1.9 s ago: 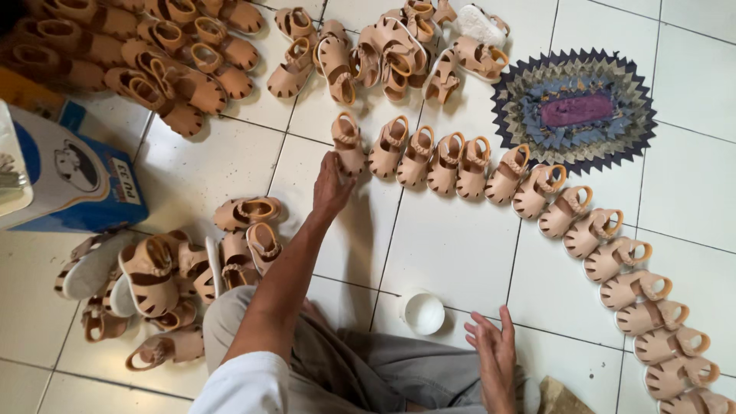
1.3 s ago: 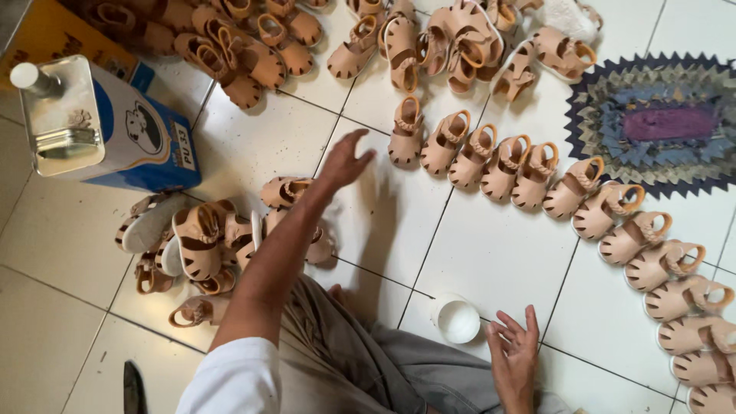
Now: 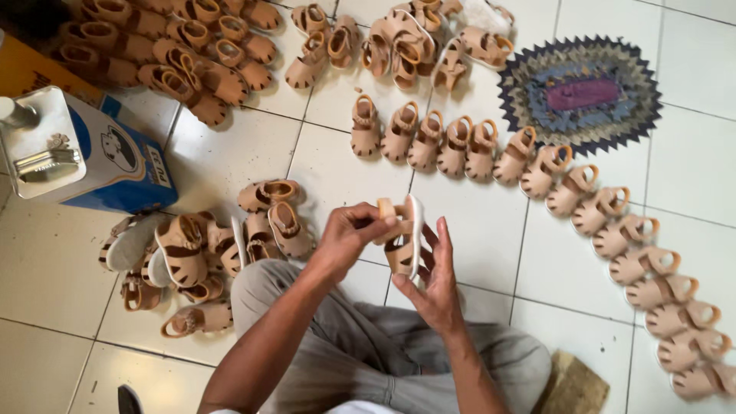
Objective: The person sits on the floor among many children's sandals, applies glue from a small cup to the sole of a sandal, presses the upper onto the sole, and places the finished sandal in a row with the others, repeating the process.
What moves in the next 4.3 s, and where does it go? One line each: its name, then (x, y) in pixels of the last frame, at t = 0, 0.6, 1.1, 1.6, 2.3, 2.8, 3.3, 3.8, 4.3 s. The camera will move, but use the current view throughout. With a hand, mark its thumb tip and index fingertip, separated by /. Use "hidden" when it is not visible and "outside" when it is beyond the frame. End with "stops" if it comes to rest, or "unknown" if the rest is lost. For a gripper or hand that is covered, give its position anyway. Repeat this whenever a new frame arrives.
tan child's sandal: (401, 236) (442, 273) (446, 291) (430, 288) (418, 283) (391, 274) (410, 294) (409, 314) (407, 317)
left hand: (389, 220)/(391, 222) (417, 280)/(431, 263) (448, 337)/(438, 276) (433, 321)/(427, 284) (406, 312)/(413, 282) (387, 293)/(387, 261) (403, 322)/(414, 282) (407, 340)/(421, 298) (404, 344)/(421, 301)
right hand: (398, 279)/(443, 224) (442, 303)/(523, 269) (459, 291)/(528, 248) (441, 287)/(499, 246) (440, 276)/(471, 237) (414, 289)/(434, 287) (475, 362)/(446, 293) (440, 369)/(434, 301) (432, 367)/(428, 299)

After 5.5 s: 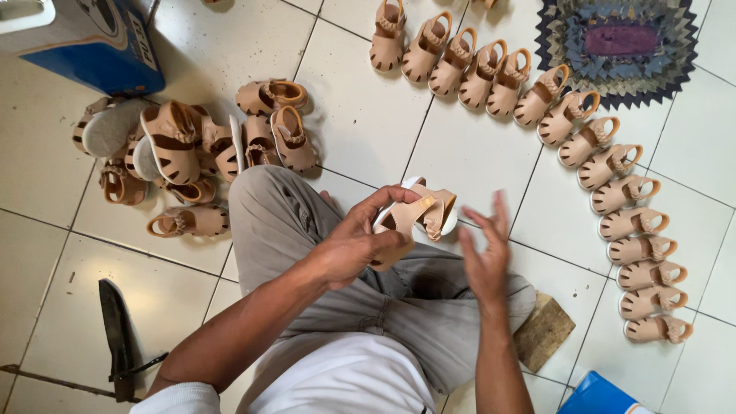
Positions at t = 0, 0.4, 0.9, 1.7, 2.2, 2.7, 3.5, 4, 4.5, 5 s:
tan child's sandal: (411, 220) (416, 225) (415, 230) (418, 242) (414, 224) (369, 174) (383, 143) (396, 143) (395, 149) (383, 148)
left hand: (407, 241)/(418, 203) (412, 251)/(425, 215) (411, 257)/(427, 217) (411, 226)/(417, 199) (380, 204)/(404, 189) (355, 171)/(359, 159) (374, 128)/(365, 136) (394, 131)/(380, 136) (396, 139)/(376, 140) (376, 137)/(367, 141)
right hand: (457, 223)/(460, 205) (462, 271)/(444, 204) (460, 260)/(457, 202) (490, 218)/(531, 185) (449, 233)/(460, 187) (416, 234)/(455, 192) (421, 209)/(432, 212) (427, 210)/(417, 179) (414, 205)/(413, 186) (443, 214)/(453, 196)

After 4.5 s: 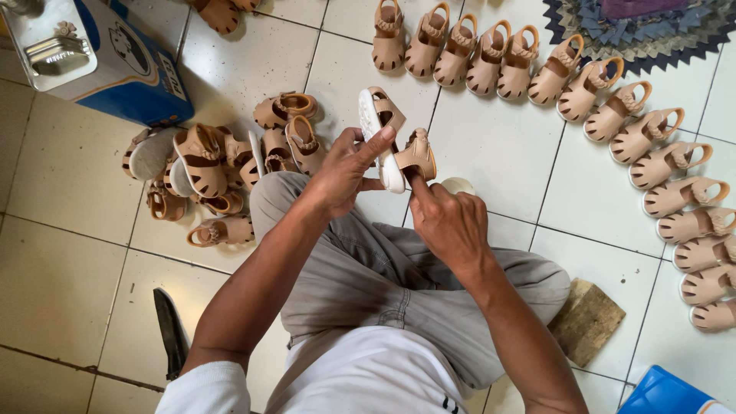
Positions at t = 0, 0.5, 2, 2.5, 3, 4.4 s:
tan child's sandal: (394, 141) (384, 140) (396, 150) (402, 172) (394, 225) outside
left hand: (389, 130)/(378, 136) (371, 131)/(371, 138) (391, 145)/(378, 142) (396, 183)/(388, 156) (403, 214)/(408, 197) (355, 13)/(334, 6)
right hand: (421, 195)/(418, 176) (454, 202)/(463, 183) (422, 206)/(421, 194) (437, 187)/(469, 147) (410, 230)/(403, 183) (505, 201)/(575, 156)

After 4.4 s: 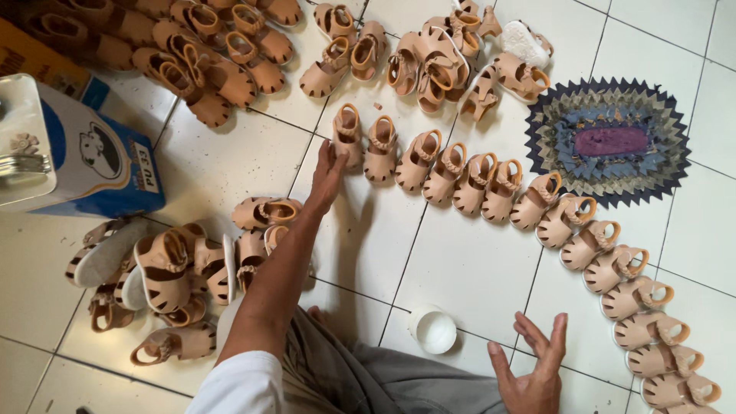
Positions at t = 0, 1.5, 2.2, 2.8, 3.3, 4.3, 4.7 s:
tan child's sandal: (443, 52) (440, 349) (443, 356) (384, 333) (399, 352) (425, 397) (429, 399)
left hand: (354, 137)/(332, 120) (427, 384)/(436, 316) (441, 407)/(439, 358) (389, 368)/(386, 323) (405, 387)/(408, 338) outside/(442, 399) outside/(448, 399)
right hand: (493, 344)/(564, 314) (441, 400)/(517, 330) (454, 379)/(534, 342) (411, 340)/(438, 316) (462, 368)/(438, 351) outside/(447, 386) outside/(455, 388)

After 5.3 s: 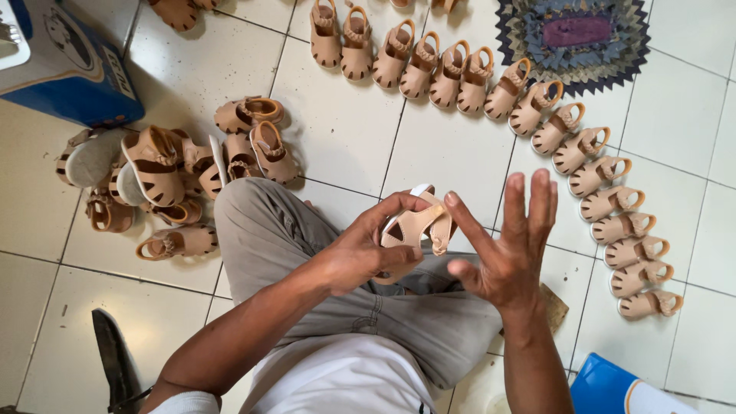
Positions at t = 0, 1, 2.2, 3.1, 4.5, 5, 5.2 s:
tan child's sandal: (414, 228) (412, 215) (389, 194) (361, 137) (390, 152) (380, 150) (373, 145)
left hand: (419, 257)/(430, 214) (409, 225)/(403, 171) (371, 222)/(363, 156) (346, 118)/(347, 128) (389, 144)/(369, 135) (375, 140)/(362, 134) (364, 136)/(356, 136)
right hand: (442, 267)/(443, 201) (427, 230)/(472, 183) (422, 212)/(430, 176) (389, 189)/(407, 179) (411, 205)/(408, 192) (419, 230)/(413, 208) (430, 216)/(440, 201)

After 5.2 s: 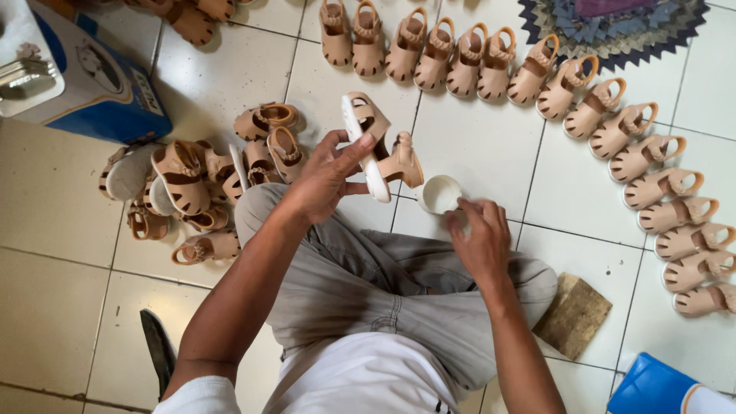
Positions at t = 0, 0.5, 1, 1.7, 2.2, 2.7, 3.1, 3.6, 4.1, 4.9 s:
tan child's sandal: (381, 146) (380, 148) (387, 150) (397, 162) (384, 159) (383, 159) (383, 158) (390, 170) (405, 225) (390, 195)
left hand: (368, 139)/(365, 137) (361, 135)/(373, 142) (370, 138)/(373, 140) (388, 155)/(381, 144) (373, 151)/(369, 142) (366, 151)/(369, 145) (366, 150)/(370, 144) (381, 168)/(374, 152) (366, 190)/(390, 188) (383, 182)/(363, 162)
right hand: (449, 213)/(459, 197) (412, 197)/(432, 183) (433, 215)/(437, 208) (422, 215)/(417, 198) (441, 227)/(442, 210) (434, 204)/(441, 207) (426, 224)/(427, 209) (419, 228)/(417, 213) (423, 223)/(443, 169) (412, 206)/(442, 137)

